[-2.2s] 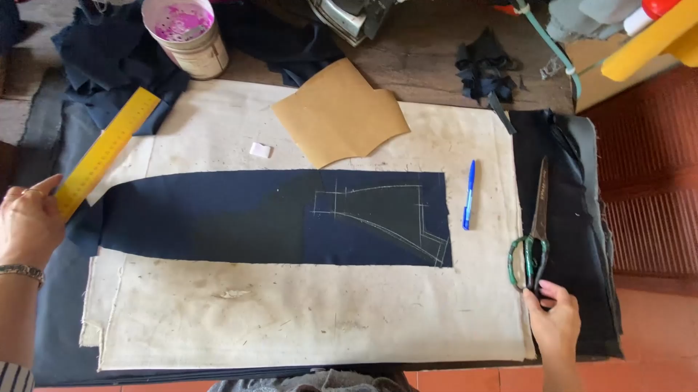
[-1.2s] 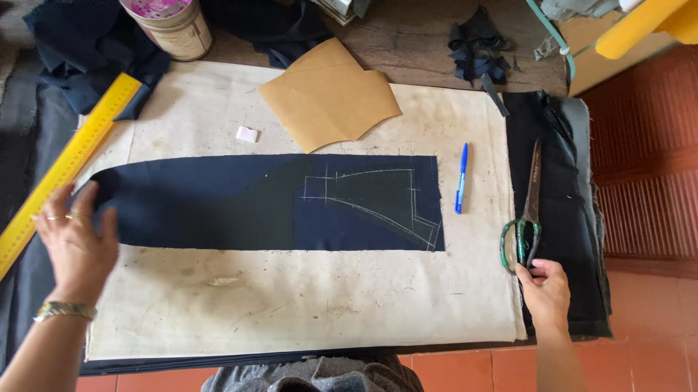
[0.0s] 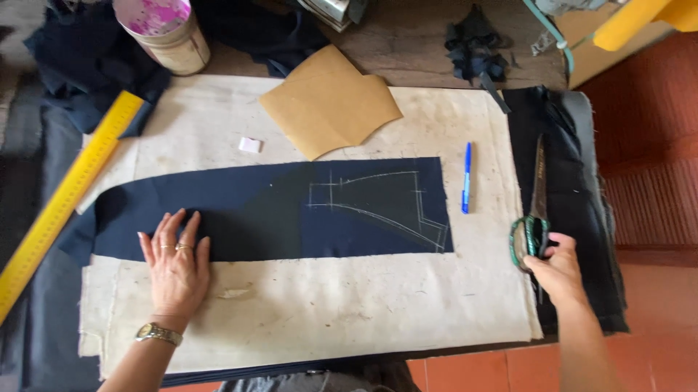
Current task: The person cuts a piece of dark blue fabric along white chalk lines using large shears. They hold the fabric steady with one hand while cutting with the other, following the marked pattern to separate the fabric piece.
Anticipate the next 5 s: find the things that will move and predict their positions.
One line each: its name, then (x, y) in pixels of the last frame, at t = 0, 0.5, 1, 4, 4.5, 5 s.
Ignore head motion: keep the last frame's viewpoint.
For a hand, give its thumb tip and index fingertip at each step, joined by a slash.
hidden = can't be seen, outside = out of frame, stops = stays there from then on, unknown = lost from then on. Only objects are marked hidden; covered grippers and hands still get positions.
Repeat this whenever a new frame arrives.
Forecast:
large green-handled shears: (537, 216) (540, 213) (567, 186) (505, 196) (522, 224) (489, 291)
left hand: (203, 241)/(197, 216) (334, 258)/(322, 227) (454, 293)/(455, 263) (400, 273)/(395, 255) (402, 269)/(399, 246) (351, 260)/(362, 245)
right hand: (527, 259)/(552, 238) (537, 258)/(555, 236) (575, 225)/(578, 202) (498, 214)/(519, 236) (505, 237)/(516, 244) (488, 296)/(472, 312)

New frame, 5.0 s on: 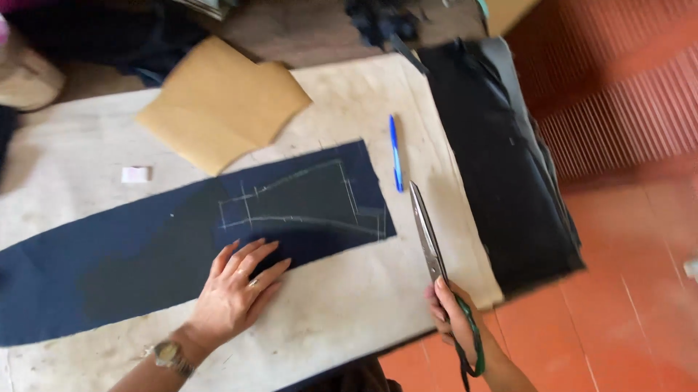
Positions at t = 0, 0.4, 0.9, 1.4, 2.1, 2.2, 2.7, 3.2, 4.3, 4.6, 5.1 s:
large green-handled shears: (438, 274) (408, 347) (387, 311) (383, 311) (380, 301) (379, 301) (383, 301) (384, 302) (385, 305) (385, 304) (380, 294)
left hand: (277, 282)/(287, 262) (346, 275)/(358, 259) (344, 270)/(353, 255) (349, 273)/(357, 256) (356, 274)/(363, 250) stops
right hand: (440, 280)/(428, 300) (424, 362)/(384, 376) (392, 311)/(368, 334) (385, 315)/(363, 337) (378, 298)/(362, 326) (379, 297)/(362, 326) (385, 298)/(371, 329) (380, 298)/(369, 334) (381, 302)/(373, 340) (381, 305)/(376, 340) (368, 280)/(363, 320)

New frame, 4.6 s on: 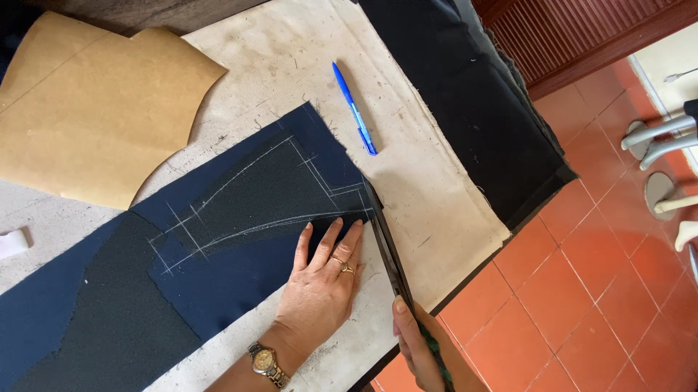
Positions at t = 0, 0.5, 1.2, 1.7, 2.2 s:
large green-handled shears: (401, 291) (400, 289) (398, 292) (396, 282) (417, 269)
right hand: (397, 295)/(403, 334) (380, 277)/(389, 327) (370, 283)/(377, 338) (379, 270)/(384, 313) (412, 271)/(414, 314)

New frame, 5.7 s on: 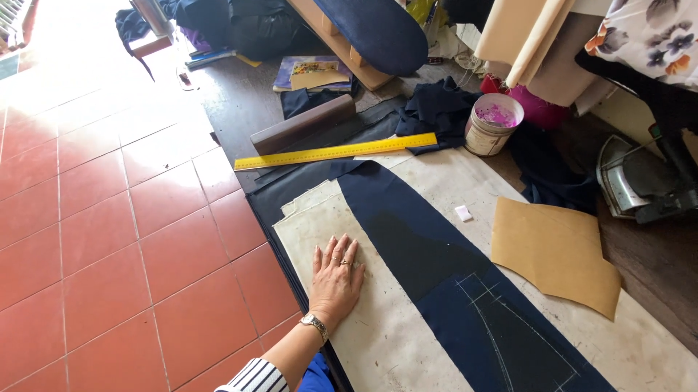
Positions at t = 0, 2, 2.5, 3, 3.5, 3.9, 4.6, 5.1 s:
left hand: (364, 265)/(357, 241) (365, 269)/(359, 247) (451, 364)/(480, 354) outside outside stops

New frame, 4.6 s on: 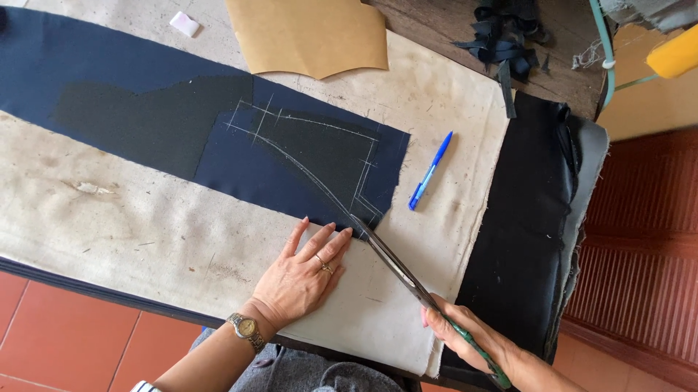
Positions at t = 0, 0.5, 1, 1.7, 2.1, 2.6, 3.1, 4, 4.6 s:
large green-handled shears: (426, 299) (425, 299) (426, 294) (424, 295) (422, 294) (423, 294) (422, 292) (407, 272) (404, 275)
left hand: (345, 266)/(350, 243) (344, 266)/(349, 240) (344, 264)/(354, 239) (343, 264)/(352, 239) (343, 263)/(352, 238) (343, 263)/(352, 236) (344, 263)/(353, 235) (342, 263)/(351, 235) (323, 262)/(333, 236)
right hand: (445, 374)/(421, 310) (440, 332)/(425, 320) (434, 304)/(418, 315) (441, 385)/(422, 312) (435, 389)/(418, 309) (439, 381)/(422, 310) (435, 380)/(421, 310) (431, 339)/(407, 291) (422, 338)/(406, 288)

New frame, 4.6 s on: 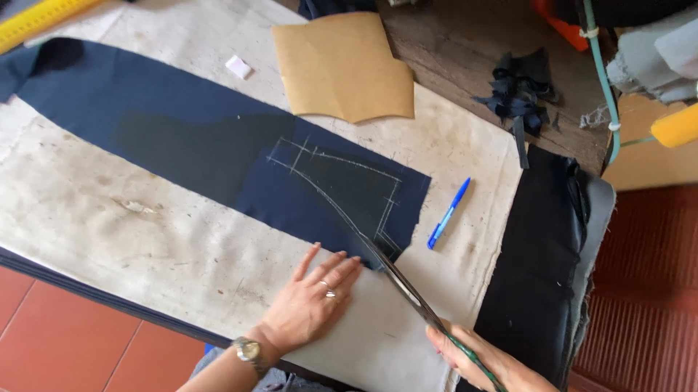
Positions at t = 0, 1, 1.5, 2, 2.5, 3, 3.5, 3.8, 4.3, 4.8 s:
large green-handled shears: (426, 313) (418, 293) (402, 276) (400, 266) (393, 257) (386, 241) (387, 242) (379, 231) stops
left hand: (348, 294)/(359, 269) (314, 256)/(327, 233) (314, 256)/(326, 235) (313, 255)/(324, 235) (311, 255)/(322, 235) stops
right hand: (445, 376)/(426, 325) (469, 323)/(427, 305) (421, 332)/(392, 303) (398, 276)/(401, 294) (387, 269)/(410, 286) (380, 251)/(379, 272) (380, 251)/(411, 265) (374, 236)/(404, 252) (367, 232)/(400, 241) (372, 231)/(401, 251)

